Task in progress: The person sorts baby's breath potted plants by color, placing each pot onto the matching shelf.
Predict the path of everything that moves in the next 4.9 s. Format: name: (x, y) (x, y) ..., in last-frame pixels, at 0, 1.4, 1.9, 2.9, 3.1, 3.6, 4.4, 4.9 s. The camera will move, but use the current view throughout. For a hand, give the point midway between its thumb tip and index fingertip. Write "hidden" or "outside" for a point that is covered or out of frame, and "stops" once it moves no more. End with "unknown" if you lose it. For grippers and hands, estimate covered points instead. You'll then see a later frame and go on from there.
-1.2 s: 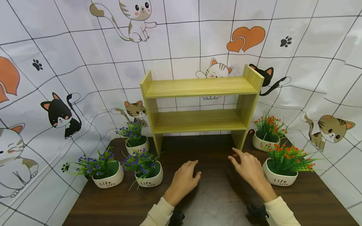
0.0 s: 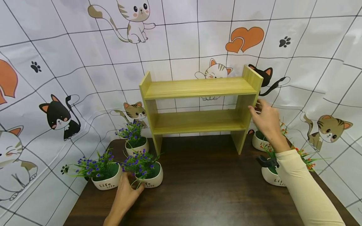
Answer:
white pot with purple flowers: (148, 173) (150, 171) (163, 161) (197, 138) (202, 134) (213, 127) (226, 119) (229, 115)
left hand: (138, 178) (147, 172) (158, 163) (191, 140) (197, 137) (207, 129) (218, 120) (222, 116)

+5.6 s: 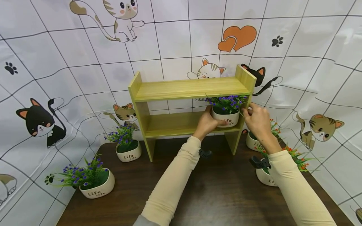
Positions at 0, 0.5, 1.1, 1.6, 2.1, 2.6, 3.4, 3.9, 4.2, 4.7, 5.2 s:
left hand: (218, 113) (218, 114) (218, 113) (210, 115) (196, 122) (160, 128) (117, 138) (115, 147) (117, 148) (125, 148) (127, 146)

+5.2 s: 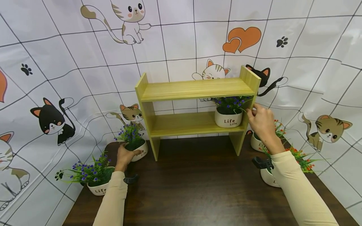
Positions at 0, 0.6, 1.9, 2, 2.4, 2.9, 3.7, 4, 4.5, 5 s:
white pot with purple flowers: (135, 146) (132, 138) (131, 129) (132, 129) (145, 127) (166, 126) (189, 122) (194, 122) (194, 119) (197, 117)
left hand: (132, 146) (129, 137) (127, 128) (128, 128) (139, 126) (161, 126) (184, 122) (189, 122) (191, 118) (192, 114)

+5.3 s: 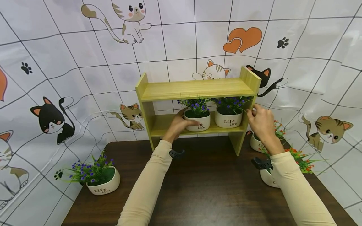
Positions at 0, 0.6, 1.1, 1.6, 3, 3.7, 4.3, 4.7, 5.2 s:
white pot with purple flowers: (102, 179) (102, 179) (102, 179) (102, 179) (102, 179) (102, 179) (104, 179) (104, 178) (108, 173)
left hand: (192, 114) (192, 114) (185, 114) (169, 126) (65, 172) (89, 185) (105, 180) (103, 180) (105, 176)

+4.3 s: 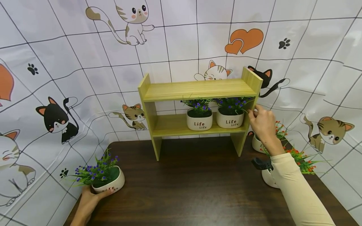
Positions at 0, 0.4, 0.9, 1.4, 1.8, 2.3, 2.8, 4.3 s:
white pot with purple flowers: (107, 179) (107, 178) (111, 172) (121, 164) (130, 158) (140, 151) (151, 143) (169, 124)
left hand: (107, 180) (105, 179) (107, 175) (117, 164) (127, 158) (136, 153) (147, 145) (162, 125)

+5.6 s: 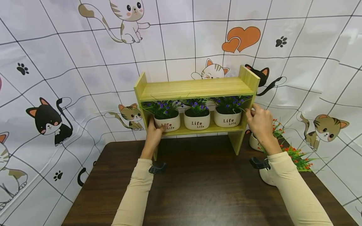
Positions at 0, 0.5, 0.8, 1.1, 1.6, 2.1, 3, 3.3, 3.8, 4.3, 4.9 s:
white pot with orange flowers: (271, 174) (271, 174) (271, 174) (271, 174) (271, 174) (271, 174) (271, 174) (271, 174) (271, 174) (271, 174) (283, 174)
left hand: (158, 118) (157, 120) (152, 121) (143, 117) stops
right hand: (245, 108) (245, 108) (245, 108) (245, 108) (245, 108) (252, 112) (307, 130) (319, 141) (305, 162) (290, 170) (278, 169)

